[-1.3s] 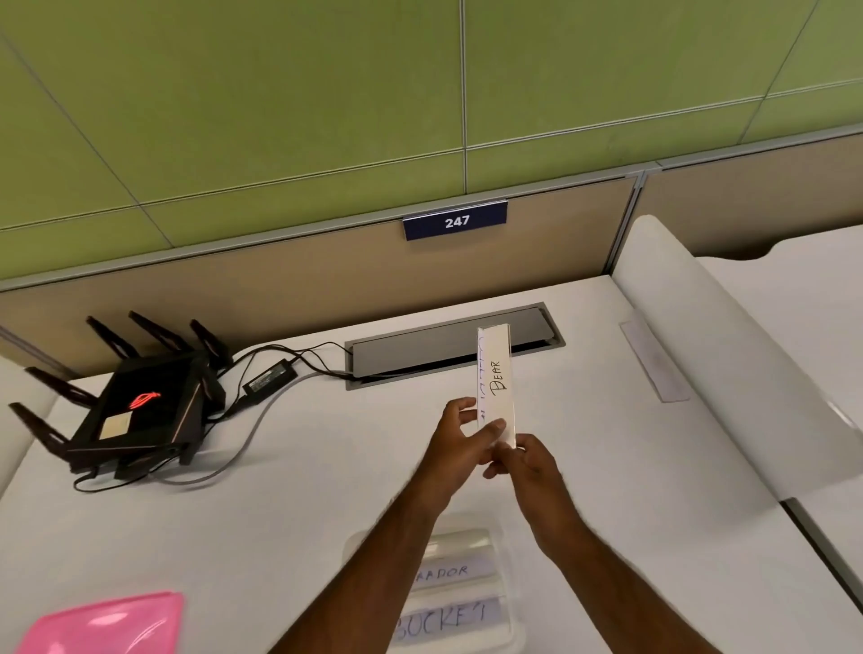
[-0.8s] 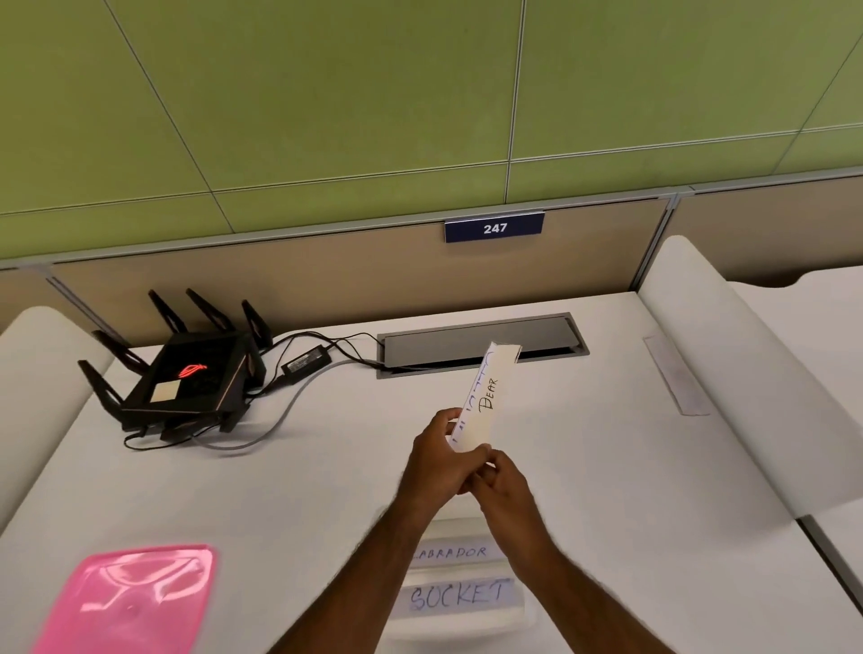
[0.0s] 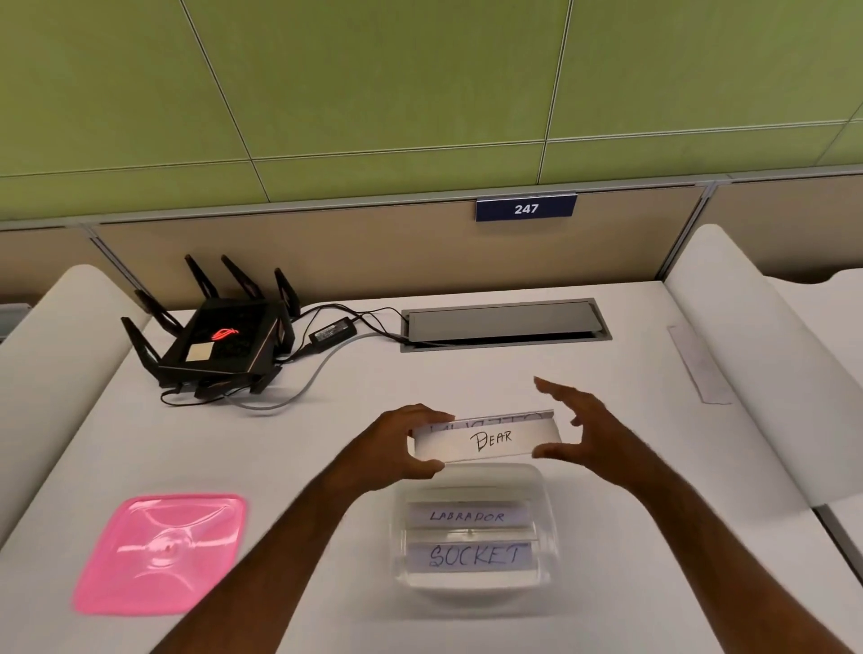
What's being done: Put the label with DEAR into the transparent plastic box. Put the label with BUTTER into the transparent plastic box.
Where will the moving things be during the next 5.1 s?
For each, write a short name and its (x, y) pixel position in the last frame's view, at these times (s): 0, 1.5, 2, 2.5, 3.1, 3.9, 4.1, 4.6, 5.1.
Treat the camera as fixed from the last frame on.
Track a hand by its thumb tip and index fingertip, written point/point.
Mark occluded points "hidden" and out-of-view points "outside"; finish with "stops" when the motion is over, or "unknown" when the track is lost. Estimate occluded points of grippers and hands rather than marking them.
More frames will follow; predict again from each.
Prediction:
white label marked DEAR: (487, 438) (479, 508) (477, 539) (475, 555) stops
left hand: (443, 464)/(449, 416) (432, 536)/(436, 480) (429, 558)/(433, 517) (438, 541)/(431, 522) (452, 524)/(456, 516) (597, 408)/(598, 382) (631, 393)/(635, 363) (669, 352)/(665, 327) (677, 331)/(679, 304)
right hand: (535, 455)/(537, 381) (526, 535)/(521, 491) (529, 558)/(515, 514) (521, 537)/(515, 529) (522, 547)/(512, 525) (652, 442)/(657, 434) (690, 426)/(697, 419) (718, 394)/(736, 391) (716, 386)/(724, 385)

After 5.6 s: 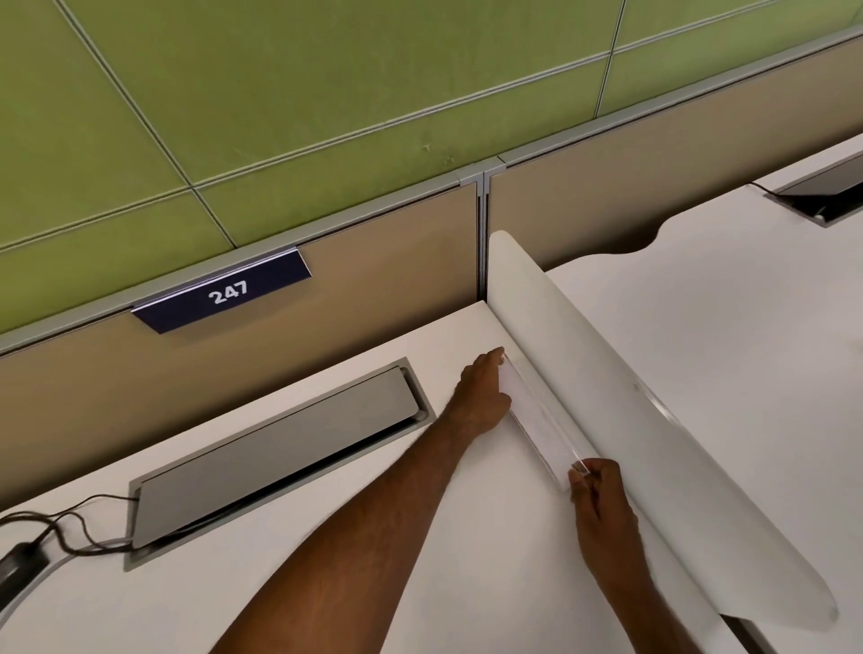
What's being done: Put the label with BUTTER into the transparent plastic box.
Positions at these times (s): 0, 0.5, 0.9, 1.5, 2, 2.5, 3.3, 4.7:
white label marked BUTTER: (542, 419) (520, 464) (439, 558) outside outside outside outside outside
left hand: (495, 400)/(499, 356) (446, 458)/(452, 383) (367, 568)/(364, 475) outside outside outside outside outside
right hand: (578, 476)/(581, 483) (580, 521)/(575, 524) (531, 625)/(518, 639) outside outside outside outside outside

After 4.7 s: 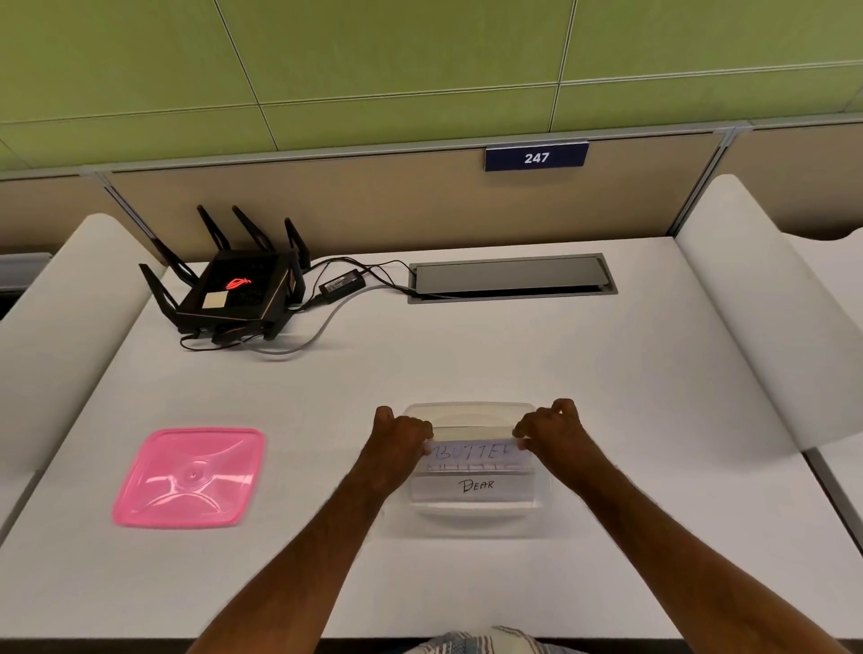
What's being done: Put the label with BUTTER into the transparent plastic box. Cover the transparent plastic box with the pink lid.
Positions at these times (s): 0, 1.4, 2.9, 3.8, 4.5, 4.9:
white label marked BUTTER: (475, 452) (459, 438) stops
pink plastic lid: (191, 475) (191, 475) (185, 475) (192, 438) (263, 380) (335, 374)
left hand: (423, 442)/(429, 439) (381, 403)/(376, 390) (144, 481)/(111, 483) (138, 443)/(119, 450) (165, 392)/(200, 389) (246, 379)/(273, 386)
right hand: (525, 437)/(517, 437) (470, 401)/(478, 374) (244, 469)/(270, 447) (243, 439)/(263, 410) (320, 398)/(334, 364) (421, 389)/(412, 368)

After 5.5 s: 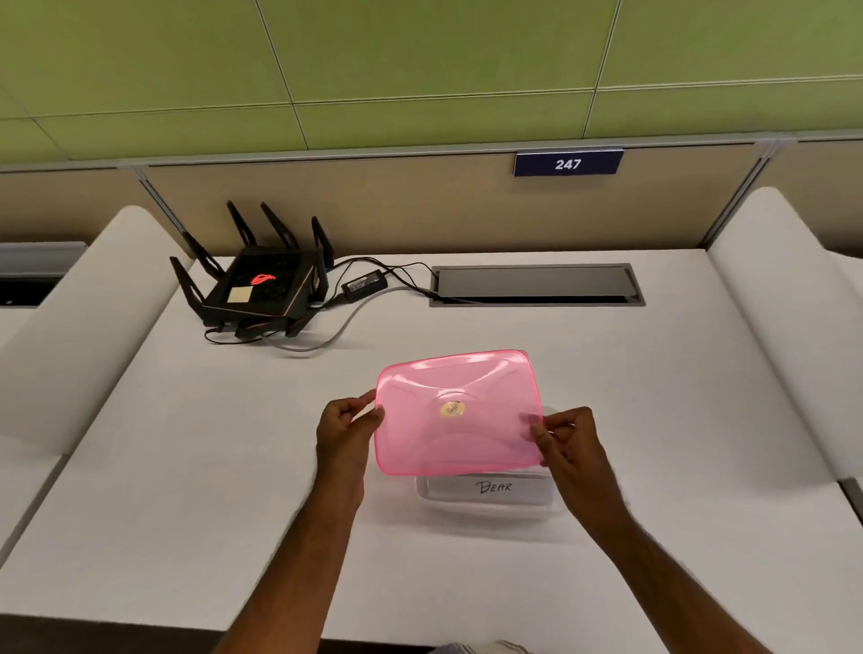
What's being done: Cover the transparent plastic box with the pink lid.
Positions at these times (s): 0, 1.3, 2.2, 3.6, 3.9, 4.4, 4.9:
pink plastic lid: (457, 411) (494, 446) (493, 450) stops
left hand: (381, 414)/(365, 408) (422, 435)/(410, 418) (429, 441)/(426, 407) stops
right hand: (536, 425)/(548, 426) (559, 444)/(565, 417) (559, 451)/(567, 435) (553, 444)/(569, 429) (551, 465)/(554, 452) (559, 475)/(558, 449) (524, 428)/(543, 393)

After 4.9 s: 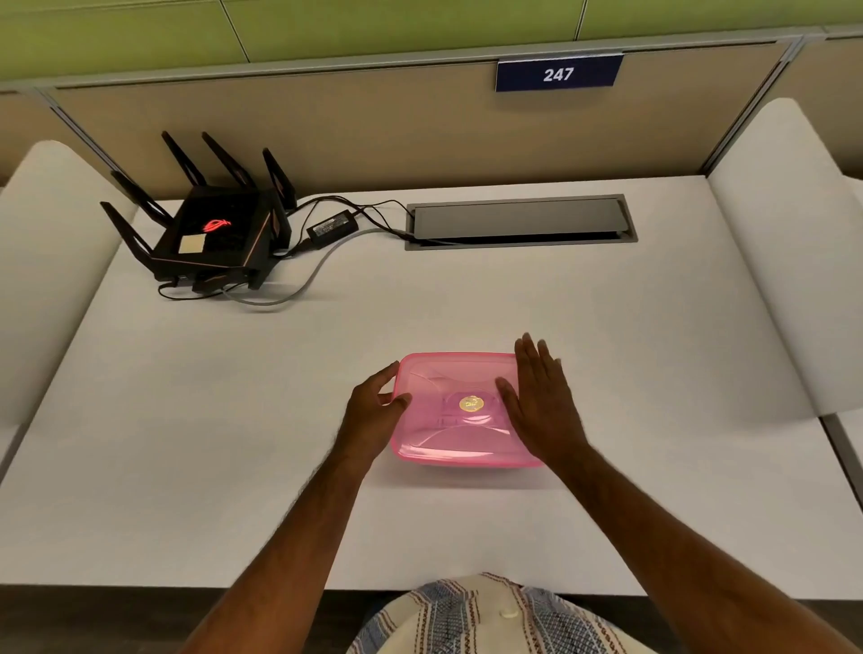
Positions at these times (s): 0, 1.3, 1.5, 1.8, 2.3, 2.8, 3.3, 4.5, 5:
pink plastic lid: (472, 407) (471, 408) (471, 408) (471, 408) (471, 408) (470, 408) (472, 408) (476, 402) (477, 350)
transparent plastic box: (472, 427) (472, 427) (472, 427) (472, 427) (472, 427) (472, 427) (472, 427) (475, 422) (478, 372)
left hand: (405, 398)/(398, 361) (413, 438)/(405, 482) (414, 439)/(406, 480) (413, 440)/(406, 478) (392, 387)/(384, 422) (409, 360)/(410, 362) (407, 360)/(408, 360) (417, 437)/(406, 404) (422, 383)/(409, 357)
right hand: (506, 380)/(526, 342) (502, 383)/(523, 346) (500, 383)/(523, 345) (500, 383)/(522, 346) (500, 382)/(521, 345) (500, 381)/(522, 344) (539, 363)/(533, 369) (534, 439)/(540, 402) (535, 387)/(542, 356)

